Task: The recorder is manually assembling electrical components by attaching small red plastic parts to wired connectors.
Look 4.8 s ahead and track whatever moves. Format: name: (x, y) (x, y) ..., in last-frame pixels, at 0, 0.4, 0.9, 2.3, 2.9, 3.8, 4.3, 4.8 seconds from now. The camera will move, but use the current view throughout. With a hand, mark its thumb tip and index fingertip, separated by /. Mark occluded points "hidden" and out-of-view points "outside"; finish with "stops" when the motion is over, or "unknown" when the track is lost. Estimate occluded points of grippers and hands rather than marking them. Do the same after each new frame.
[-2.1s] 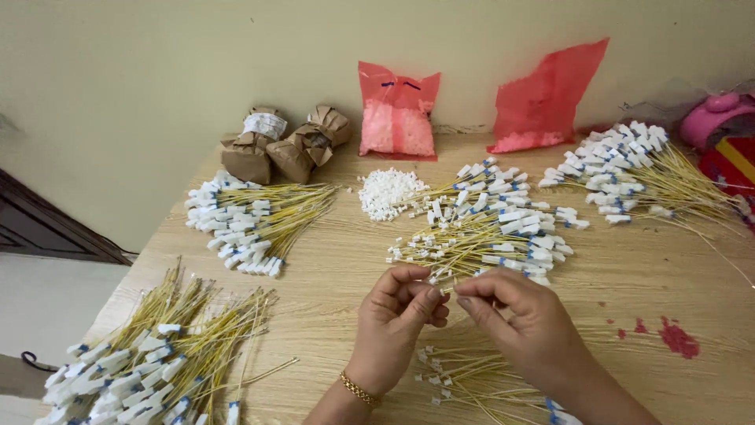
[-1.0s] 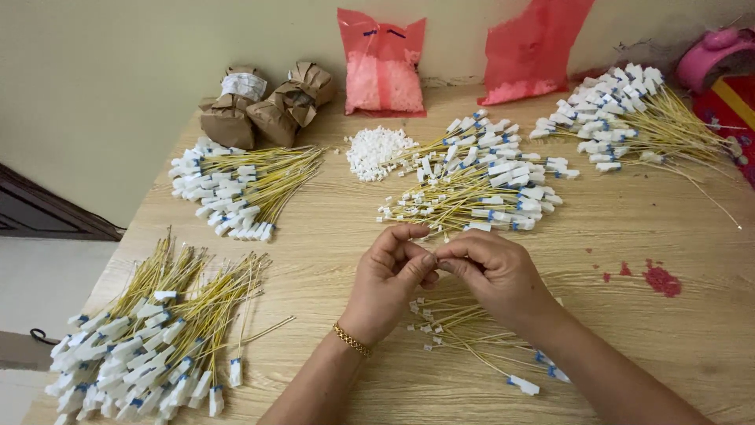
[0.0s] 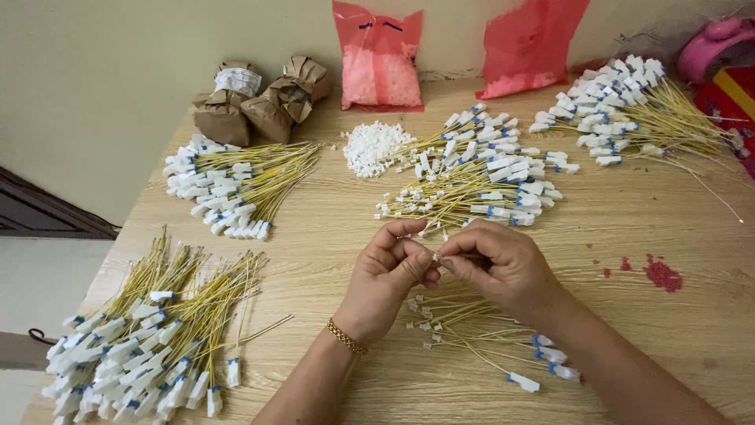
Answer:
yellow wire with white connector: (458, 263) (459, 262) (462, 269) (524, 280) (524, 280) hidden hidden hidden
yellow wire with white connector: hidden hidden hidden hidden hidden (468, 227) (476, 276) (480, 279)
left hand: (425, 253)/(422, 225) (428, 256)/(423, 226) (431, 255)/(425, 223) (466, 300)/(475, 291) (417, 222)/(410, 207) (436, 236)/(433, 223) (447, 277)/(442, 243) (451, 278)/(446, 245)
right hand: (449, 258)/(444, 254) (447, 259)/(444, 255) (445, 266)/(441, 264) (608, 238)/(609, 245) (589, 251)/(585, 247) (491, 247)/(488, 241) (468, 278)/(461, 272) (472, 280)/(463, 272)

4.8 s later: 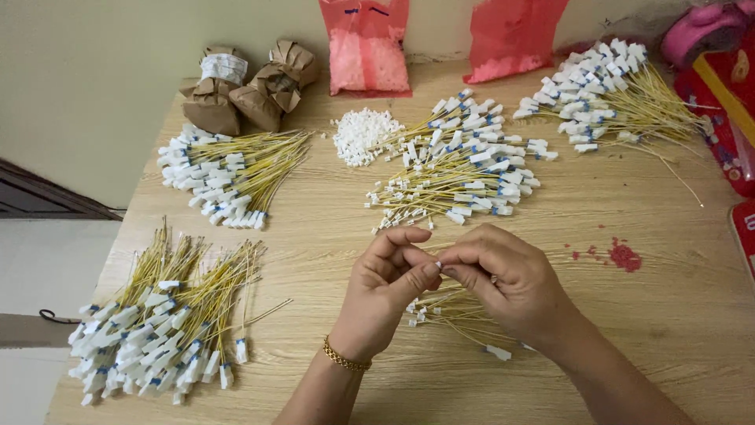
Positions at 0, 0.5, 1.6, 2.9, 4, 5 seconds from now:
yellow wire with white connector: hidden hidden hidden hidden (456, 237) (443, 254)
left hand: (431, 269)/(427, 238) (429, 270)/(427, 238) (427, 272)/(424, 242) (419, 292)/(426, 265) (420, 257)/(421, 249) (415, 246)/(413, 238)
right hand: (451, 270)/(442, 263) (446, 272)/(441, 267) (451, 281)/(441, 271) (451, 274)/(439, 272) (577, 239)/(578, 241) (448, 264)/(441, 251)

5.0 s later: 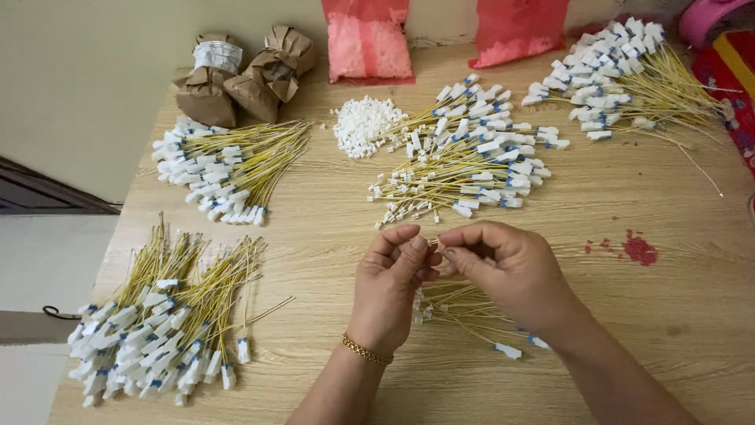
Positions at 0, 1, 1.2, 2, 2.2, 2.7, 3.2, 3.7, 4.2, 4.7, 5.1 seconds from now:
yellow wire with white connector: (448, 248) (454, 257) (454, 259) (455, 264) (455, 269) (457, 274) (461, 275) (460, 275) (455, 279) (462, 270) (462, 270)
left hand: (420, 240)/(417, 231) (433, 256)/(431, 235) (430, 255)/(427, 229) (433, 260)/(434, 239) (429, 262)/(431, 236) (431, 267)/(431, 238) (443, 275)/(439, 249) (431, 271)/(428, 241) (436, 284)/(438, 261) (394, 215)/(387, 205) (399, 207)/(396, 201)
right hand: (454, 259)/(447, 245) (452, 260)/(446, 251) (449, 260)/(447, 257) (452, 267)/(446, 259) (455, 274)/(449, 265) (454, 278)/(450, 269) (460, 282)/(453, 274) (465, 280)/(449, 270) (449, 283)/(440, 280) (564, 238)/(552, 224) (621, 240)/(616, 228)

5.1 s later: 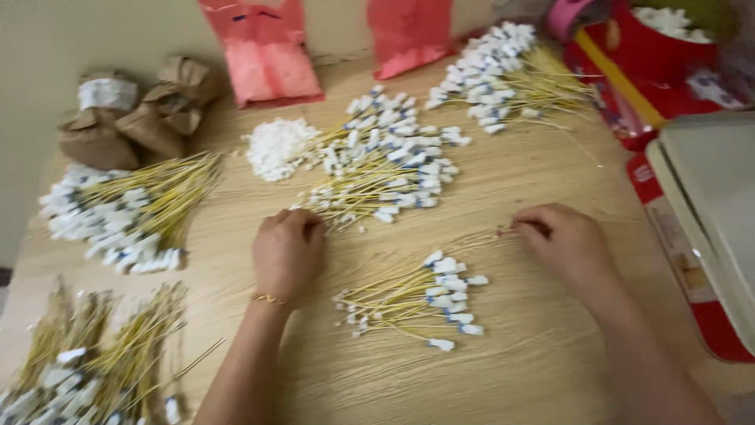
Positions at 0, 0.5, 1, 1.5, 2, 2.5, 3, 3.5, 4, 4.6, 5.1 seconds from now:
yellow wire with white connector: hidden hidden hidden hidden hidden (348, 204) (387, 222) (370, 233) (374, 233) stops
left hand: (321, 232)/(317, 226) (325, 231)/(321, 223) (330, 194)/(327, 183) (308, 198)/(308, 196) (318, 201)/(317, 197) (313, 221)/(313, 209) (352, 237)/(353, 223) (354, 238)/(356, 228) (354, 239)/(353, 227) (358, 240)/(356, 228) (358, 242)/(359, 233)
right hand: (524, 230)/(519, 219) (510, 228)/(511, 229) (492, 232)/(496, 232) (510, 217)/(512, 216) (492, 219)/(495, 218) (486, 213)/(494, 219) (429, 231)/(432, 223) (380, 228)/(373, 232) (393, 231)/(387, 234) (394, 239)/(392, 227) (397, 239)/(395, 230)

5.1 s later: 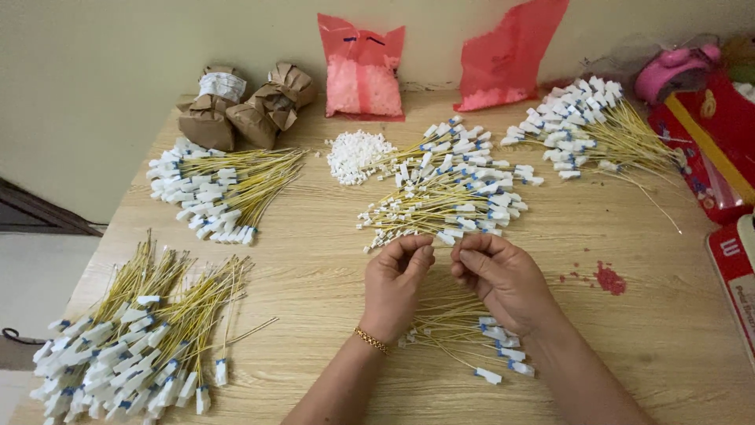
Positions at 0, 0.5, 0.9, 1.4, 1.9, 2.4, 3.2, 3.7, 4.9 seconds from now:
yellow wire with white connector: (445, 246) (446, 248) (449, 253) (454, 262) (455, 265) (459, 271) (465, 275) (453, 275) (453, 275)
left hand: (430, 248)/(431, 241) (435, 252)/(424, 233) (439, 255)/(427, 236) (439, 261)/(430, 238) (441, 265)/(435, 242) (442, 265)/(435, 237) (454, 275)/(458, 243) (410, 257)/(405, 252) (425, 211)/(419, 196)
right hand: (466, 253)/(466, 244) (455, 254)/(460, 238) (456, 258)/(455, 249) (447, 264)/(446, 256) (448, 268)/(446, 262) (460, 274)/(453, 265) (470, 274)/(460, 266) (591, 241)/(592, 244) (473, 240)/(467, 223)

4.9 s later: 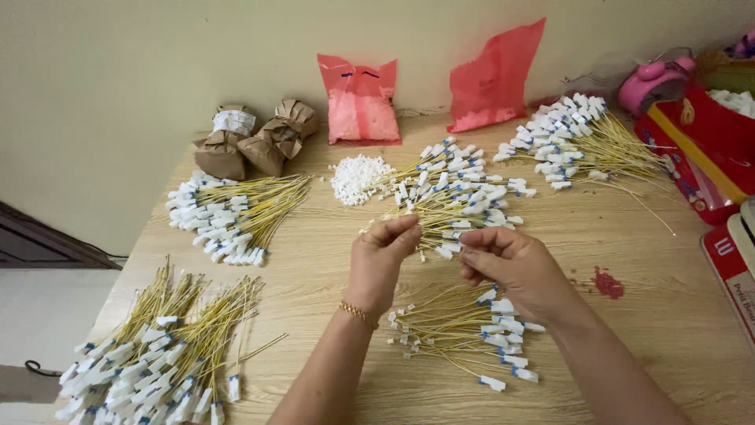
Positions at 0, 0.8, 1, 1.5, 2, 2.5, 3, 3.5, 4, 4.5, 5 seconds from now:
yellow wire with white connector: (439, 234) (443, 268) (445, 269) (447, 273) (449, 275) (450, 275) (453, 277) (467, 273) (451, 291) stops
left hand: (422, 231)/(416, 218) (433, 271)/(425, 256) (434, 272)/(426, 257) (432, 273)/(425, 256) (433, 272)/(428, 258) (438, 275)/(434, 259) (441, 276)/(433, 252) (430, 286)/(433, 272) (414, 298)/(416, 288) (410, 218)/(408, 210) (415, 211)/(420, 204)
right hand: (469, 258)/(463, 241) (444, 268)/(440, 263) (446, 270)/(440, 266) (446, 273)/(445, 269) (447, 269)/(441, 267) (447, 277)/(442, 272) (453, 282)/(447, 272) (489, 263)/(482, 256) (585, 275)/(581, 276) (578, 277)/(579, 284) (524, 256)/(515, 246)

